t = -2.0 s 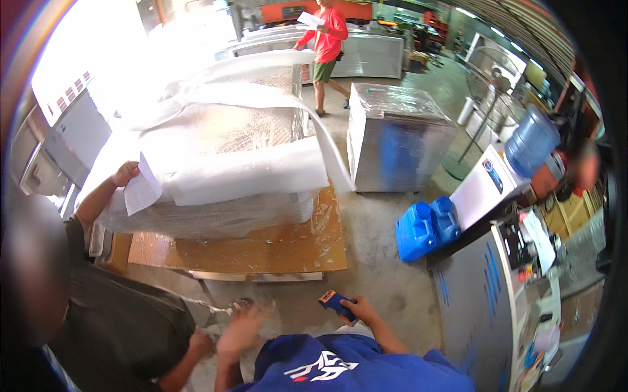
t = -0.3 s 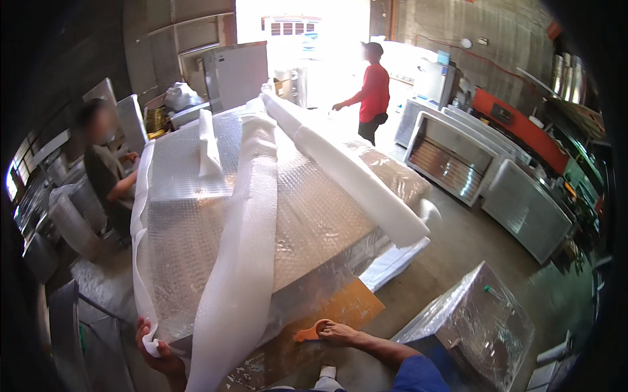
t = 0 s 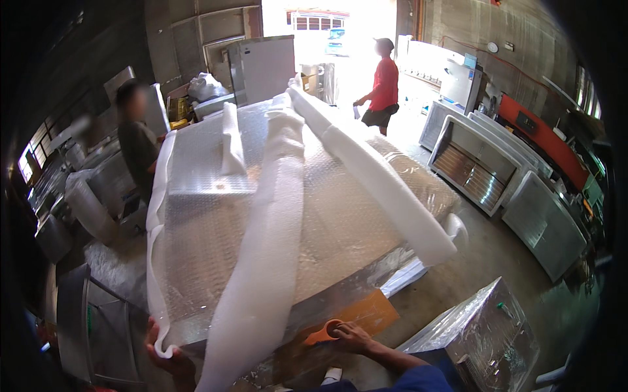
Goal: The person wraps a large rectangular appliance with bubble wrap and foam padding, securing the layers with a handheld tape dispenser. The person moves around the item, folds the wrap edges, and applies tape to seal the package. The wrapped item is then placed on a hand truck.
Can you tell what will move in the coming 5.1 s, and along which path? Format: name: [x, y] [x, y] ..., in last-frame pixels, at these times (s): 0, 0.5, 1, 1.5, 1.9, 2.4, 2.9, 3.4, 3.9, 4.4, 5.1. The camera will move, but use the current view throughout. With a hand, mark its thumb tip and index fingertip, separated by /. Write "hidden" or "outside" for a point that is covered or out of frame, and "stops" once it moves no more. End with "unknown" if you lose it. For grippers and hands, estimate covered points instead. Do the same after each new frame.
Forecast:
wide white foam strip: [267, 245] [267, 245] [267, 245] [270, 256] [263, 266] [266, 291] [248, 308] [236, 311] [205, 337] [207, 328] [240, 319]
left hand: [173, 354]/[144, 341] [189, 348]/[167, 336] [194, 346]/[176, 332] [191, 347]/[173, 332] [185, 345]/[167, 330] [187, 340]/[171, 328] [188, 349]/[182, 327] [209, 348]/[175, 323] [177, 346]/[193, 309] [203, 368]/[178, 342] [197, 353]/[169, 335]
right hand: [337, 340]/[333, 333] [362, 255]/[373, 244] [241, 165]/[268, 145] [279, 266]/[256, 228] [284, 315]/[243, 281] [252, 362]/[235, 331] [279, 296]/[279, 254] [273, 277]/[240, 253] [207, 362]/[175, 336] [222, 350]/[199, 334] [324, 352]/[328, 340]

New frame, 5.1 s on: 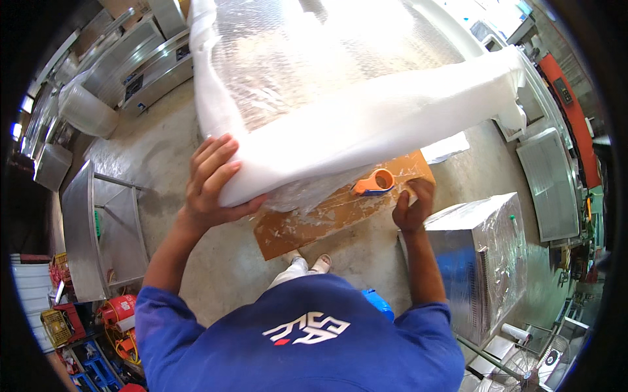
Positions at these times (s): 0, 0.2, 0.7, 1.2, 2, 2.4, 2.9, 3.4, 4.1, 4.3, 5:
blue and orange tape dispenser: [375, 182] [373, 184] [381, 240] [281, 60] [302, 81] [309, 84] [319, 149] [338, 245] [318, 207] [322, 205] [327, 211]
wide white foam strip: [373, 118] [381, 121] [373, 128] [381, 147] [381, 147] [403, 155] [420, 99] [378, 137] [386, 139] [381, 135] [383, 123]
left hand: [263, 191]/[240, 159] [261, 194]/[233, 157] [269, 197]/[256, 166] [291, 212]/[292, 181] [288, 199]/[294, 186] [301, 214]/[298, 181] [288, 202]/[288, 168] [271, 189]/[274, 156] [261, 179]/[260, 142] [262, 181]/[261, 145] [304, 185]/[289, 153]
right hand: [395, 196]/[403, 182] [381, 202]/[384, 182] [386, 254]/[393, 240] [284, 30]/[296, 56] [308, 55]/[324, 87] [311, 58]/[334, 91] [335, 106]/[353, 158] [350, 252]/[348, 251] [324, 205]/[321, 213] [330, 201]/[329, 216] [335, 202]/[334, 219]

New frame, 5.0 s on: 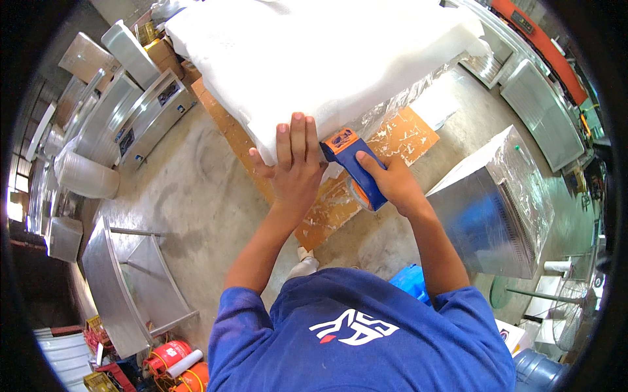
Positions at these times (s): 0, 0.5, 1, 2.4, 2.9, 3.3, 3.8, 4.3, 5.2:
blue and orange tape dispenser: [354, 167] [373, 169] [360, 167] [393, 172] [355, 153] [371, 157] [367, 148] [358, 170] [357, 208]
left hand: [324, 157]/[307, 121] [320, 150]/[306, 115] [322, 146]/[310, 114] [330, 147]/[300, 117] [326, 159]/[304, 127] [354, 183]/[334, 89] [328, 167]/[318, 72] [308, 164]/[330, 103] [310, 176]/[330, 151]
right hand: [359, 154]/[362, 177] [356, 138]/[371, 159] [356, 126]/[365, 149] [368, 159]/[363, 164] [353, 132]/[349, 151] [352, 129]/[348, 145] [351, 141]/[344, 158] [342, 167]/[341, 176] [342, 197]/[346, 201]

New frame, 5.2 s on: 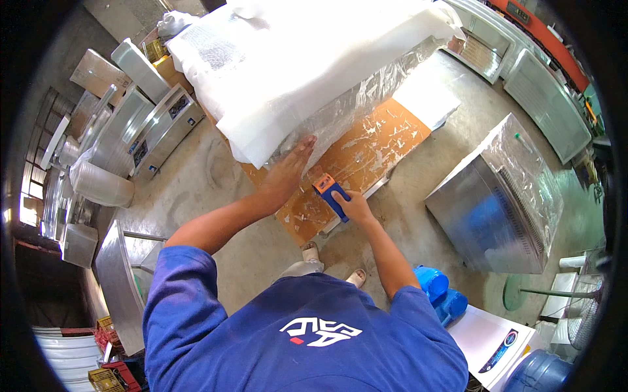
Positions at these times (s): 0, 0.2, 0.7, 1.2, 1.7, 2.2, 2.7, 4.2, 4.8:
blue and orange tape dispenser: [332, 195] [342, 194] [360, 256] [402, 212] [418, 120] [402, 102] [417, 90] [417, 90] [417, 126]
wide white foam strip: [339, 71] [339, 71] [339, 71] [339, 71] [339, 71] [339, 71] [339, 71] [393, 46] [380, 50]
left hand: [296, 171]/[311, 145] [299, 176]/[317, 158] [315, 194]/[326, 174] [253, 73]/[225, 71] [286, 51]/[262, 42] [393, 5]/outside outside [429, 49]/[420, 15] [441, 34]/[435, 16]
right hand: [332, 192]/[338, 197] [330, 190]/[346, 189] [358, 249]/[367, 257] [393, 213]/[395, 225] [407, 150]/[413, 150] [391, 133]/[391, 130] [463, 40]/[461, 39] [442, 39]/[440, 13] [408, 136]/[401, 127]

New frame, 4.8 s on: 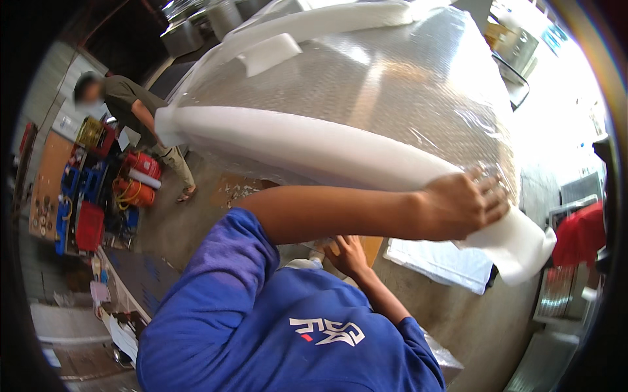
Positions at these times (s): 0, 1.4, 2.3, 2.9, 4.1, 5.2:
blue and orange tape dispenser: [329, 249] [507, 152] [489, 308] [424, 237] hidden [297, 255]
wide white foam strip: [334, 152] [371, 208] [369, 195] [380, 163] [363, 135] [363, 135]
left hand: [478, 226]/[506, 199] [475, 227]/[489, 223] [473, 223]/[496, 206] [457, 224]/[481, 236] [473, 218]/[469, 217] [313, 218]/[322, 226]
right hand: [326, 245]/[331, 233] [523, 139]/[516, 154] [506, 303]/[479, 313] [424, 236]/[415, 235] [415, 257]/[417, 254] [301, 258]/[317, 260]

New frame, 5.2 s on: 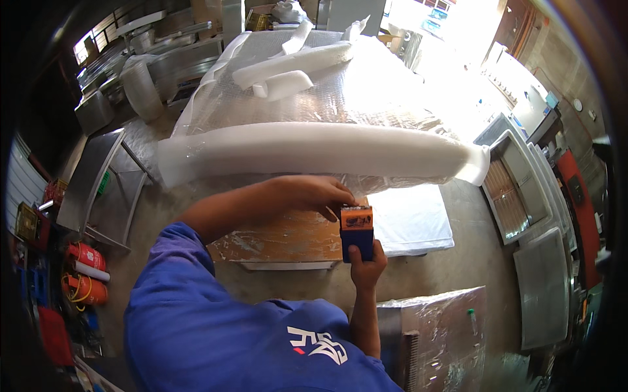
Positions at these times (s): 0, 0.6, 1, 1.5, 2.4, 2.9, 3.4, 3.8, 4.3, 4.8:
blue and orange tape dispenser: [357, 232] [319, 199] [317, 183] [316, 198] [326, 295] [446, 331] [441, 333] hidden hidden hidden
wide white foam strip: [324, 150] [324, 150] [324, 150] [324, 150] [324, 150] [324, 150] [324, 150] [324, 150] [347, 205] [329, 221]
left hand: [358, 198]/[354, 211] [333, 79]/[331, 81] [324, 102]/[324, 97] [347, 141]/[347, 112] [290, 225]/[308, 203] [354, 138]/[356, 115] [358, 122]/[347, 93] [380, 167]/[389, 126] [444, 162]/[440, 130] [457, 161]/[470, 146]
right hand: [347, 245]/[358, 242] [321, 210]/[329, 214] [323, 192]/[325, 203] [321, 202]/[317, 210] [325, 290]/[332, 300] [433, 335]/[438, 339] [463, 306]/[464, 309] [486, 181]/[466, 184] [458, 115]/[444, 115] [425, 104]/[419, 111]

